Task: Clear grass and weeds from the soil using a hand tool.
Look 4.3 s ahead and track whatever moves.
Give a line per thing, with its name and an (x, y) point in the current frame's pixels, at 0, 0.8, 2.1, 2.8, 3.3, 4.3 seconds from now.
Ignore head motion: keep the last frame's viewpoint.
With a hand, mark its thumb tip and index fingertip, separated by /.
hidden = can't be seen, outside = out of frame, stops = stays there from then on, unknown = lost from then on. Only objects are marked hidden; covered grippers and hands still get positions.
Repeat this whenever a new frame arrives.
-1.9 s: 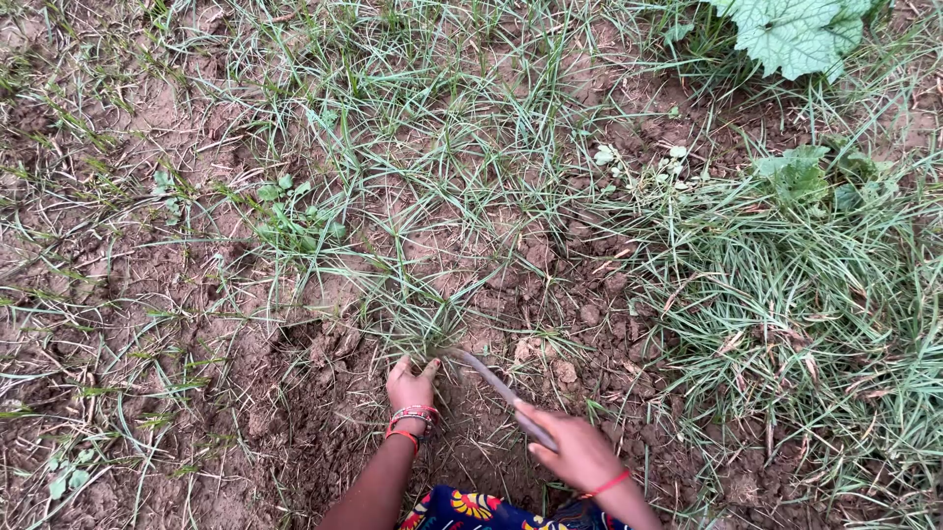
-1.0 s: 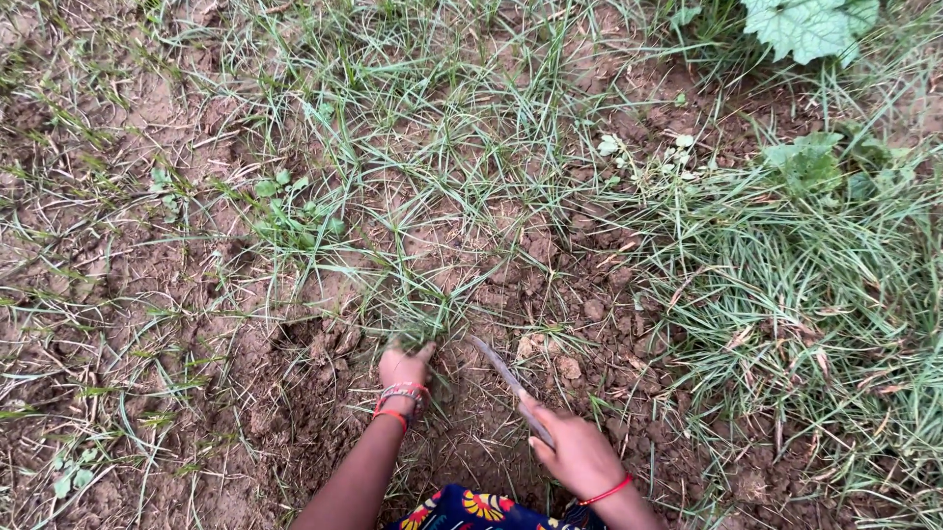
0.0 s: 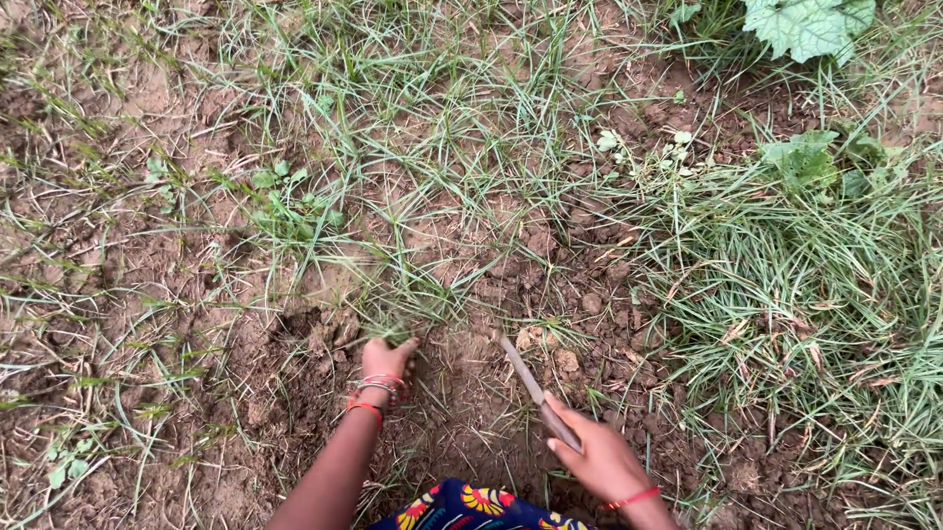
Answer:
metal hand sickle: (532, 387) (487, 370) (490, 338) (563, 360) (566, 356) (569, 378)
small bunch of grass: (395, 321) (433, 300) (421, 279) (435, 294) (491, 298) (376, 291)
left hand: (413, 341)/(405, 349) (452, 325)/(434, 317) (448, 296)/(433, 294) (461, 324)/(454, 322) (483, 326)/(459, 309) (399, 307)/(402, 313)
right hand: (551, 446)/(550, 394) (502, 421)/(494, 373) (509, 396)/(497, 347) (575, 425)/(586, 369) (579, 422)/(588, 367) (584, 450)/(587, 392)

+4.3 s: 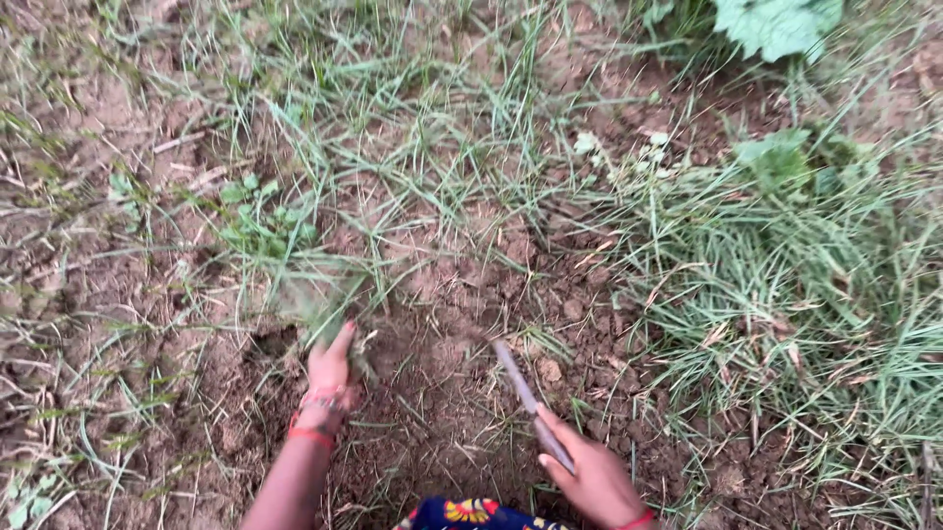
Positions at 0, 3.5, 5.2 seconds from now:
metal hand sickle: (523, 392) (593, 440) hidden
left hand: (349, 325)/(353, 331) (346, 389)/(350, 366) (463, 339)/(454, 337)
right hand: (539, 464)/(541, 404) (619, 473)/(643, 494) unknown

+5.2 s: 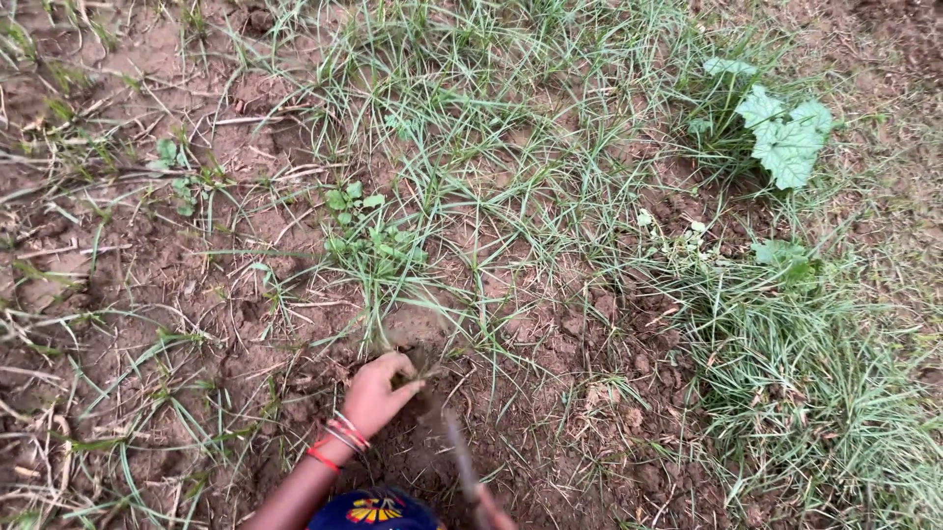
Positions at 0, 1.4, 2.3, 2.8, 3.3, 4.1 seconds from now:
metal hand sickle: hidden (498, 428) (529, 433) (671, 398) (555, 438) (533, 426)
bunch of long grass and weeds: (421, 362) (374, 333) (368, 342) (370, 339) (358, 349) (359, 353)
left hand: (418, 381)/(408, 377) (391, 359)/(365, 347) (387, 369)/(369, 360) (391, 369)/(371, 354) (379, 375)/(354, 357) (379, 378)/(361, 366)

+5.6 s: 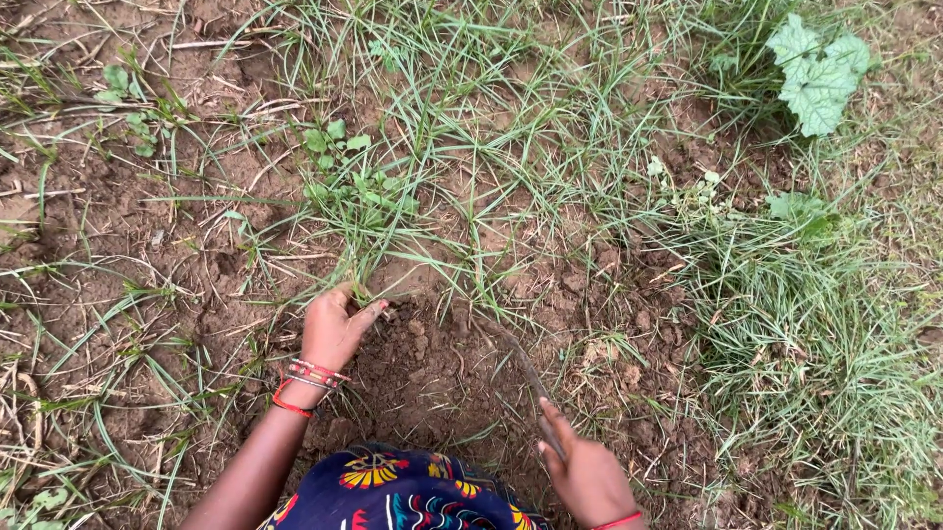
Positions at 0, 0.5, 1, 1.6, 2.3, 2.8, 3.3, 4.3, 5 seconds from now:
metal hand sickle: (533, 383) (494, 371) (509, 385) (502, 374) (495, 371) (492, 369) (553, 344) (541, 391) (499, 359)
bunch of long grass and weeds: (358, 280) (355, 279) (352, 285) (352, 279) (352, 275) (352, 272) (363, 268) (478, 280) (474, 274)
left hand: (384, 307)/(365, 300) (381, 308)/(360, 296) (376, 308)/(359, 299) (377, 308)/(358, 298) (377, 301)/(359, 295) (376, 299)/(362, 294) (392, 295)/(372, 290) (461, 304)/(458, 278) (460, 295)/(452, 279)
right hand: (543, 448)/(549, 399) (503, 428)/(504, 392) (536, 432)/(529, 405) (518, 424)/(515, 393) (508, 424)/(508, 396) (517, 413)/(511, 390) (570, 394)/(571, 362) (563, 458)/(562, 417) (500, 429)/(508, 381)

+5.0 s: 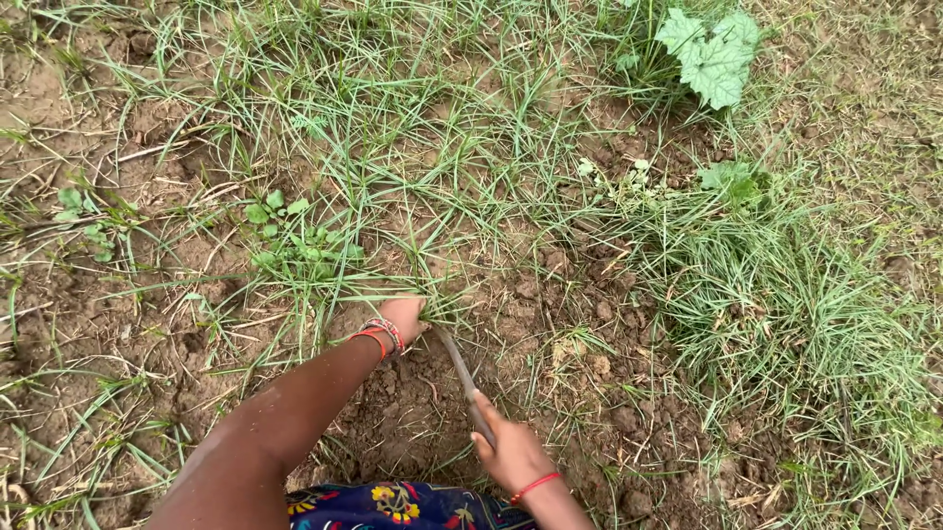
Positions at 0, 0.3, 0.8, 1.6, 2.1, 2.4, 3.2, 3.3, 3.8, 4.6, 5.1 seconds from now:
metal hand sickle: (463, 374) (497, 373) (470, 354) (504, 337) (461, 338) (441, 342) (444, 346) (469, 321) (427, 302) (497, 299) (455, 314)
bunch of long grass and weeds: (435, 302) (408, 278) (423, 283) (359, 241) (425, 271) (428, 268) (373, 226) (380, 229) (402, 222) (430, 210) (180, 199)
left hand: (425, 325)/(415, 312) (412, 298)/(396, 290) (433, 312)/(423, 298) (367, 273)/(356, 264) (424, 295)/(404, 281) (419, 292)/(414, 280) (385, 252)/(370, 240) (390, 253)/(372, 240) (416, 264)/(393, 245) (435, 244)/(412, 238) (225, 228)/(208, 228)
right hand: (476, 440)/(476, 393) (514, 438)/(518, 390) (477, 407)/(485, 366) (505, 407)/(516, 358) (465, 400)/(473, 354) (445, 403)/(452, 356) (476, 396)/(467, 355) (478, 384)/(479, 352) (433, 357)/(440, 314) (499, 373)/(517, 324) (462, 383)/(474, 337)

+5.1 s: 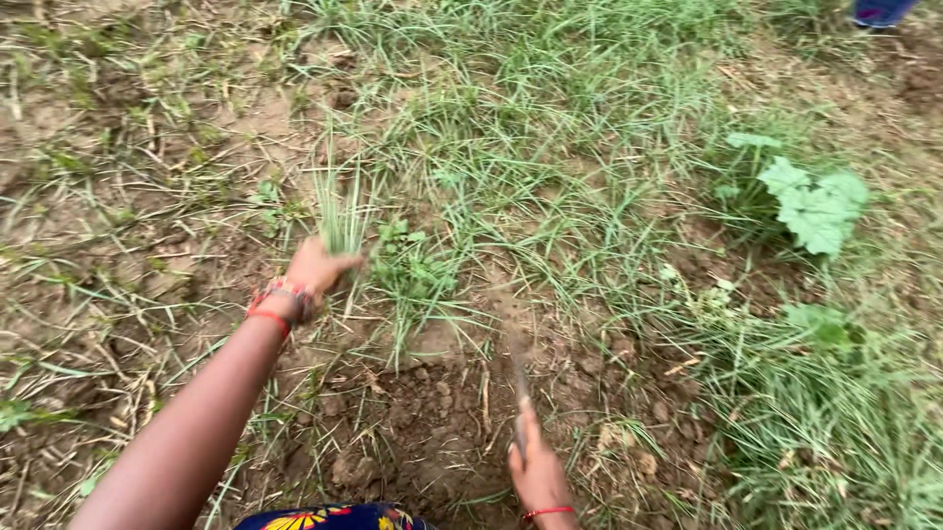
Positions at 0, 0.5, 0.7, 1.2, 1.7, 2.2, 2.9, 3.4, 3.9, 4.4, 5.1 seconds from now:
metal hand sickle: (520, 377) (430, 413) (416, 405) (435, 414) (416, 402) (436, 379) (436, 405) (446, 368) (436, 384) (444, 371) (429, 393)
bunch of long grass and weeds: (342, 233) (381, 333) (388, 330) (337, 300) (396, 321) (381, 307) (390, 295) (416, 291) (430, 305) (398, 302) (425, 334)
left hand: (365, 260)/(350, 258) (396, 377)/(371, 354) (395, 364)/(376, 354) (347, 320)/(332, 322) (369, 349)/(369, 349) (390, 337)/(384, 327) (379, 311)/(380, 309) (434, 321)/(414, 315) (395, 320)/(394, 325) (407, 327)/(385, 328) (386, 334)/(386, 334)
right hand: (515, 444)/(534, 402) (444, 484)/(448, 431) (432, 470)/(433, 419) (442, 487)/(452, 437) (427, 469)/(429, 420) (439, 442)/(450, 396) (453, 470)/(453, 423) (447, 418)/(455, 372) (444, 445)/(449, 399) (446, 428)/(456, 382) (444, 457)/(442, 408)

